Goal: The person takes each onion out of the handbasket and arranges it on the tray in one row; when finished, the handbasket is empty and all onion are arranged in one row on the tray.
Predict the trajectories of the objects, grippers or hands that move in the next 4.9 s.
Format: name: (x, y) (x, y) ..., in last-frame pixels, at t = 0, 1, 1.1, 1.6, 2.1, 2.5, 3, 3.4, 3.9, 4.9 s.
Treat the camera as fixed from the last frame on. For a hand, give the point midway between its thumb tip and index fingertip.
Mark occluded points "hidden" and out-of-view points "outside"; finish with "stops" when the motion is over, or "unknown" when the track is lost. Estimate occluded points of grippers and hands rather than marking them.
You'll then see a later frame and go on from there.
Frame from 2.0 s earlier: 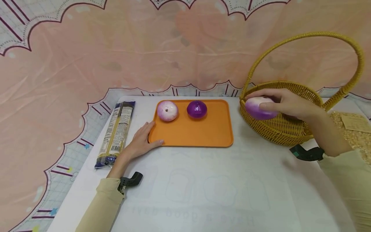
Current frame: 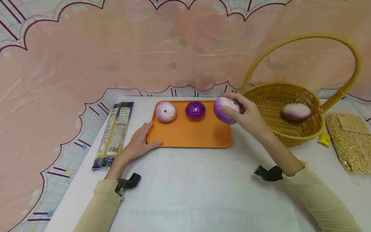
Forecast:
purple and white onion: (227, 110) (169, 127) (167, 127) (164, 127) (164, 127) (164, 129) (169, 129) stops
right hand: (217, 101) (159, 123) (157, 123) (154, 123) (154, 124) (153, 124) (165, 122) (187, 127) (214, 121) (245, 112)

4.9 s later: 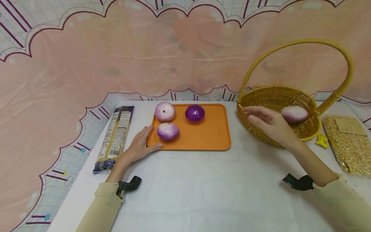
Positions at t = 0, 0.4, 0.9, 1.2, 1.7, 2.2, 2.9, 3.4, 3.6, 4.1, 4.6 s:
pale white and lilac onion: (294, 115) (294, 115) (294, 115) (294, 115) (294, 115) (294, 115) (292, 116) (290, 115) (289, 115) (277, 97) (267, 98)
right hand: (243, 114) (258, 103) (268, 89) (265, 90) (269, 94) (274, 100) (271, 111) (271, 112) (271, 112) (259, 92) (251, 91)

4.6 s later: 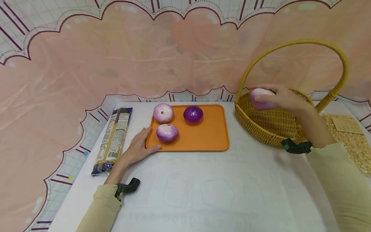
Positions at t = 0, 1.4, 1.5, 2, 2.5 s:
pale white and lilac onion: (263, 99) (200, 122) (199, 122) (196, 130) hidden
right hand: (249, 92) (189, 122) (188, 122) (185, 129) unknown

